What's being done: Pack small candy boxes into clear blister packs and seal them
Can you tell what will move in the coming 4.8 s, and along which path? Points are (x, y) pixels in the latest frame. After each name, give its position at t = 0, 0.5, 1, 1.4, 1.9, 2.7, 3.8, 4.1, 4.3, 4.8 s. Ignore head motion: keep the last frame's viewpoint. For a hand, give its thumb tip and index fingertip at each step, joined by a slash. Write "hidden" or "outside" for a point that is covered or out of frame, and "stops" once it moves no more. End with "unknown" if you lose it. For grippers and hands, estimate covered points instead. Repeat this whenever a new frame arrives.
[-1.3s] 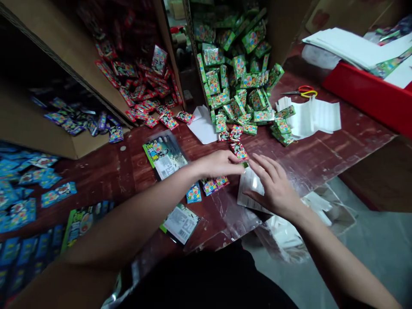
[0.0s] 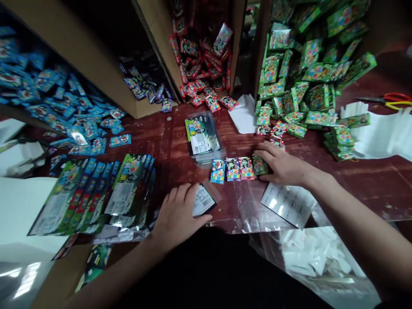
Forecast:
purple candy box: (233, 169) (231, 174) (230, 193) (226, 185) (229, 188) (231, 182) (227, 197) (232, 188) (233, 180) (224, 188)
blue candy box: (218, 171) (218, 174) (219, 193) (216, 188) (215, 183) (220, 187) hidden hidden hidden hidden
clear blister pack with printed card: (195, 201) (190, 203) (194, 201) (195, 199) (195, 192) (196, 194) stops
left hand: (208, 215)/(200, 186) (203, 214)/(191, 184) (206, 212)/(202, 181) (211, 210)/(207, 179) (210, 201)/(206, 173) (214, 205)/(212, 174) (217, 211)/(216, 180) (213, 211)/(214, 179) (210, 207)/(210, 176) (211, 206)/(212, 176)
right hand: (261, 175)/(253, 153) (224, 187)/(214, 164) (225, 205)/(212, 182) (238, 194)/(224, 173) (235, 197)/(229, 176) (235, 194)/(228, 167) (232, 205)/(220, 181) (237, 200)/(227, 178) (236, 193)/(231, 170) (230, 204)/(223, 175)

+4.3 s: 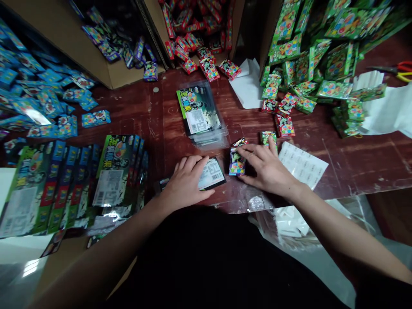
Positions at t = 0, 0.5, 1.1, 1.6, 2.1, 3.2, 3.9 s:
green candy box: (268, 140) (268, 140) (268, 140) (268, 140) (268, 140) (249, 152) (232, 137)
red candy box: (239, 143) (239, 143) (239, 143) (246, 162) (243, 177) hidden hidden
purple candy box: (237, 161) (228, 171) hidden hidden hidden hidden hidden
clear blister pack with printed card: (196, 178) (198, 178) (199, 174) (200, 174) (207, 176) (205, 174) (223, 176)
left hand: (213, 191)/(212, 158) (214, 190)/(214, 158) (218, 186)/(223, 162) (219, 185)/(219, 155) (222, 187)/(223, 158) (224, 187)/(228, 153) (221, 148)/(218, 131)
right hand: (241, 175)/(236, 151) (235, 187)/(228, 156) (236, 182)/(232, 145) (241, 172)/(232, 143) (232, 196)/(233, 147) (253, 171)/(237, 142) (238, 153)/(238, 137)

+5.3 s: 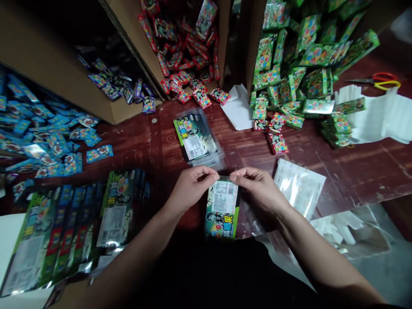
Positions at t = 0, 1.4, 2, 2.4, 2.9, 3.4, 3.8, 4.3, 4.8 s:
clear blister pack with printed card: (222, 209) (258, 212) (247, 208) (242, 206) (226, 157) (230, 207) (226, 217) (228, 220) (225, 224)
left hand: (219, 175)/(219, 177) (292, 193)/(291, 190) (261, 187)/(258, 179) (254, 186)/(250, 178) (201, 155)/(190, 148) (220, 212)/(215, 197) (216, 197)/(215, 184) (217, 185)/(221, 180) (218, 184)/(218, 186)
right hand: (232, 178)/(231, 178) (314, 168)/(310, 169) (280, 182)/(269, 159) (262, 181)/(265, 153) (264, 178)/(293, 150) (243, 181)/(253, 150) (239, 191)/(266, 159) (242, 191)/(262, 158) (236, 185)/(254, 149)

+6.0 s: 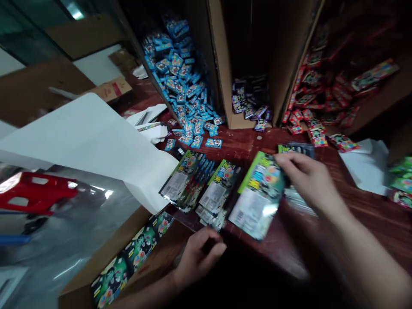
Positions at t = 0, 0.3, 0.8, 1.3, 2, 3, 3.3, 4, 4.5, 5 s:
clear blister pack with printed card: (259, 196) (220, 189) (221, 189) (225, 220) hidden hidden hidden hidden hidden hidden
stack of filled blister packs: (219, 193) (219, 193) (219, 196) (225, 225) (260, 224) (269, 219) (269, 227) (263, 259) (273, 255) (267, 245)
filled blister pack: (180, 175) (180, 175) (180, 175) (180, 175) (180, 175) (180, 175) (176, 179) (259, 217) (263, 222) (261, 220)
left hand: (226, 245)/(221, 250) (173, 215)/(186, 218) (166, 208)/(183, 215) unknown
right hand: (277, 159)/(272, 160) (232, 174)/(246, 163) (226, 177)/(241, 166) (241, 203)/(244, 200) (286, 243)/(265, 196) (296, 247)/(296, 228) (288, 239)/(273, 205) (292, 277)/(274, 228) (297, 289)/(287, 233) unknown

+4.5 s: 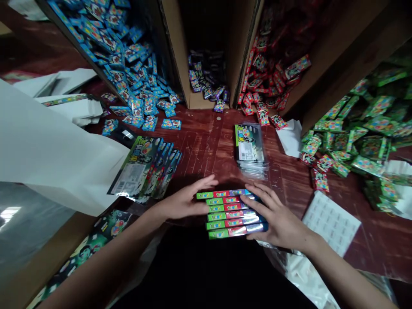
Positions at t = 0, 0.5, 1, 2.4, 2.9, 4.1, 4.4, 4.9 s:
stack of filled blister packs: (234, 219) (226, 214) (46, 160) (63, 169) stops
filled blister pack: (225, 195) (223, 194) (34, 124) hidden hidden hidden hidden hidden
stack of filled blister packs: (145, 170) (145, 170) (145, 170) (169, 194) (197, 197) (192, 189) (194, 187) (183, 197)
display box with white lid: (74, 167) (74, 167) (99, 193) (66, 172) stops
left hand: (212, 215)/(218, 180) (223, 253)/(209, 187) (85, 209)/(57, 206) (149, 201)/(167, 199) (165, 187)/(182, 199) (179, 211)/(158, 167) (184, 213)/(165, 167) (172, 224)/(157, 174)

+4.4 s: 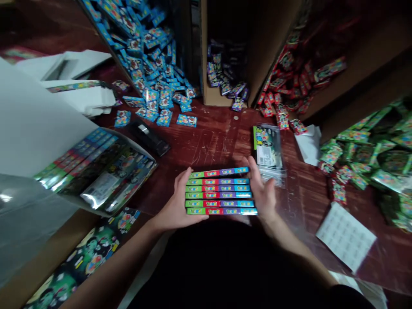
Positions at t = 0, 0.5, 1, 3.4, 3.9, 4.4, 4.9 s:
stack of filled blister packs: (220, 191) (211, 200) (215, 196) (70, 187) (122, 183) (140, 177) (138, 178)
display box with white lid: (84, 165) (84, 165) (88, 171) (150, 177) (146, 170) (140, 174) (139, 178)
left hand: (205, 216)/(187, 167) (196, 229)/(181, 175) (135, 194)/(131, 176) (180, 214)/(168, 186) (192, 215)/(173, 191) (16, 226)/outside outside/(81, 163)
right hand: (277, 177)/(254, 156) (226, 209)/(208, 176) (228, 200)/(209, 173) (119, 197)/(51, 145) (142, 190)/(95, 168) (119, 210)/(120, 174) (175, 118)/(162, 100)

